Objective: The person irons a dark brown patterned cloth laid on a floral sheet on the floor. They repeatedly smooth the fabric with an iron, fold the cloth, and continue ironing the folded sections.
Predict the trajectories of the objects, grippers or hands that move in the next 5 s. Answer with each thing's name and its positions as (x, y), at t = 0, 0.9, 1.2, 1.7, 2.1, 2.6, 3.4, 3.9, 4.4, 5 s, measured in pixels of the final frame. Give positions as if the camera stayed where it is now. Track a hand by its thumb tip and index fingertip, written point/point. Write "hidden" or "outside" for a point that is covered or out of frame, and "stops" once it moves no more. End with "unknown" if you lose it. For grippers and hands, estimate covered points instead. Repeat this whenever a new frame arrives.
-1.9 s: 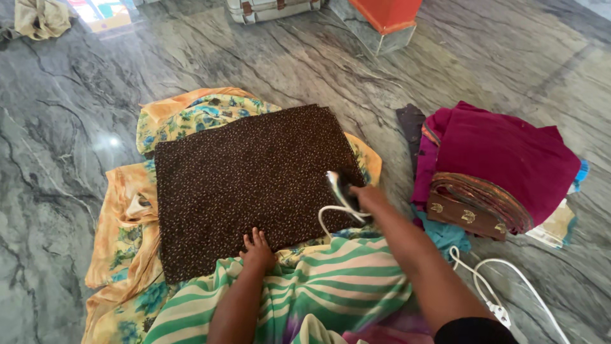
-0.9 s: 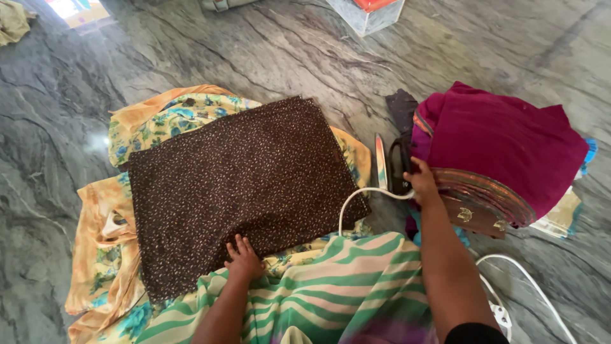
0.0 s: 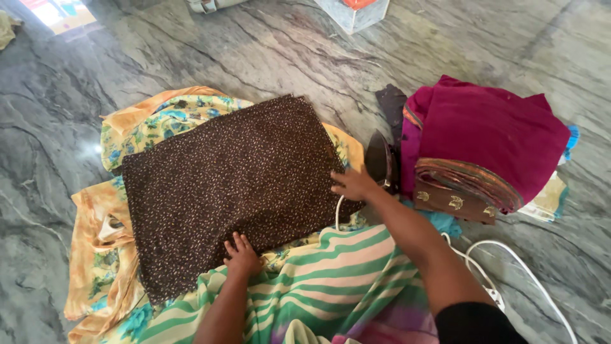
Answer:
dark brown patterned cloth: (234, 191) (225, 192) (224, 193) (229, 191) (195, 203) (189, 205) (188, 205) (191, 203) (177, 201) (165, 202)
left hand: (265, 258)/(241, 234) (275, 245)/(266, 224) (276, 236)/(276, 230) (272, 245)/(272, 234) (143, 227)/(163, 222) (151, 248)/(132, 227) (139, 274)/(129, 243) (169, 280)/(142, 276) (139, 256)/(106, 254) (165, 246)/(158, 241)
right hand: (333, 186)/(335, 173) (329, 209)/(330, 210) (323, 194)/(324, 190) (332, 177)/(336, 172) (188, 187)/(185, 181) (171, 284)/(156, 253) (258, 251)/(239, 244) (254, 241)/(249, 233) (230, 210)/(229, 213) (201, 235)/(193, 220)

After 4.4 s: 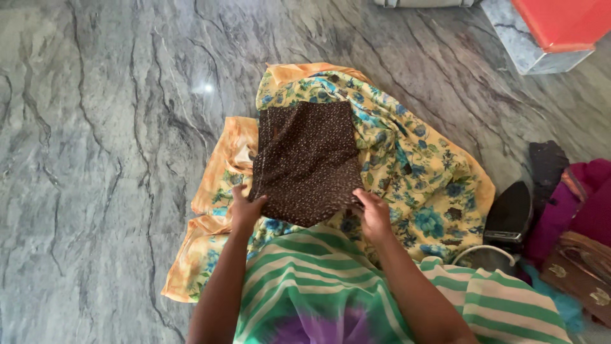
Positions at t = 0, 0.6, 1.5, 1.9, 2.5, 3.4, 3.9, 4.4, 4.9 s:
black and silver electric iron: (509, 215) (509, 215) (509, 215) (509, 215) (509, 215) (509, 215) (502, 212) (495, 213) (473, 192)
dark brown patterned cloth: (307, 162) (303, 159) (300, 161) (282, 164) (350, 93) (352, 176) stops
left hand: (272, 196)/(246, 183) (302, 198)/(300, 192) (315, 194)/(315, 191) (270, 111)/(283, 114) (244, 70)/(238, 50) (280, 211)/(272, 192) (276, 210)/(267, 200) (274, 210)/(273, 185) (280, 217)/(277, 186)
right hand: (360, 191)/(357, 194) (328, 203)/(326, 186) (341, 183)/(337, 179) (353, 155)/(370, 137) (484, 92)/(496, 83) (534, 213)/(537, 206) (519, 226)/(517, 232) (495, 224)/(496, 226) (480, 195)/(495, 186)

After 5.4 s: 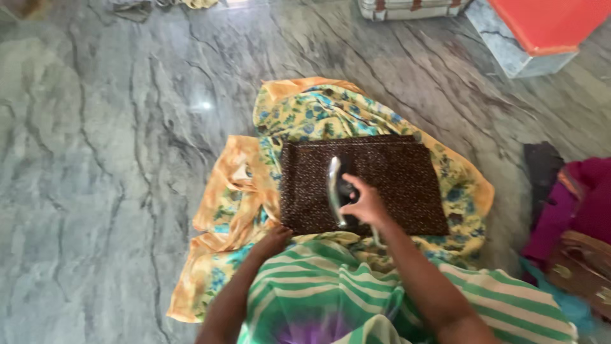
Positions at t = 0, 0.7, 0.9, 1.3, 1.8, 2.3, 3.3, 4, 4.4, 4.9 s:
black and silver electric iron: (341, 193) (284, 185) (281, 167) (286, 178) (303, 190) (314, 157) (390, 204) (428, 185) (377, 179) (374, 161)
left hand: (294, 242)/(298, 229) (292, 247)/(289, 231) (291, 248)/(288, 231) (290, 247)/(286, 226) (288, 249)/(283, 227) (285, 249)/(281, 227) (277, 246)/(284, 232) (337, 226)/(310, 192) (340, 229)/(311, 191) (338, 231)/(310, 195)
right hand: (344, 213)/(346, 177) (293, 208)/(288, 181) (289, 190)/(287, 164) (293, 197)/(290, 170) (305, 214)/(304, 187) (320, 180)/(316, 154) (385, 225)/(386, 196) (420, 208)/(424, 183) (369, 200)/(363, 184) (367, 179)/(367, 162)

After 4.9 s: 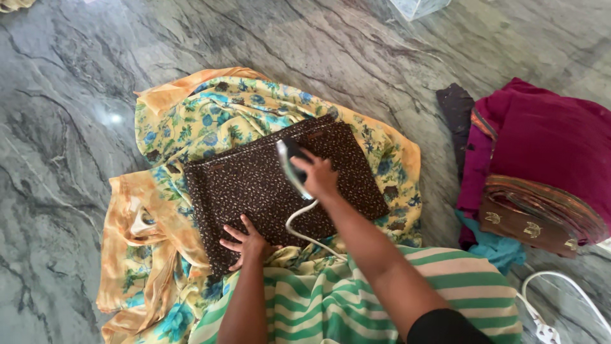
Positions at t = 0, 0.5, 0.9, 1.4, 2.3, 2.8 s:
black and silver electric iron: (295, 167) (350, 151) (269, 193) (295, 160) (300, 198) (205, 226)
left hand: (283, 246)/(241, 217) (283, 247)/(240, 217) (279, 250)/(242, 217) (284, 245)/(241, 216) (233, 274)/(221, 249) (232, 273)/(220, 258)
right hand: (298, 181)/(292, 162) (352, 170)/(351, 141) (280, 208)/(267, 194) (304, 175)/(296, 151) (312, 217)/(303, 187) (221, 242)/(201, 222)

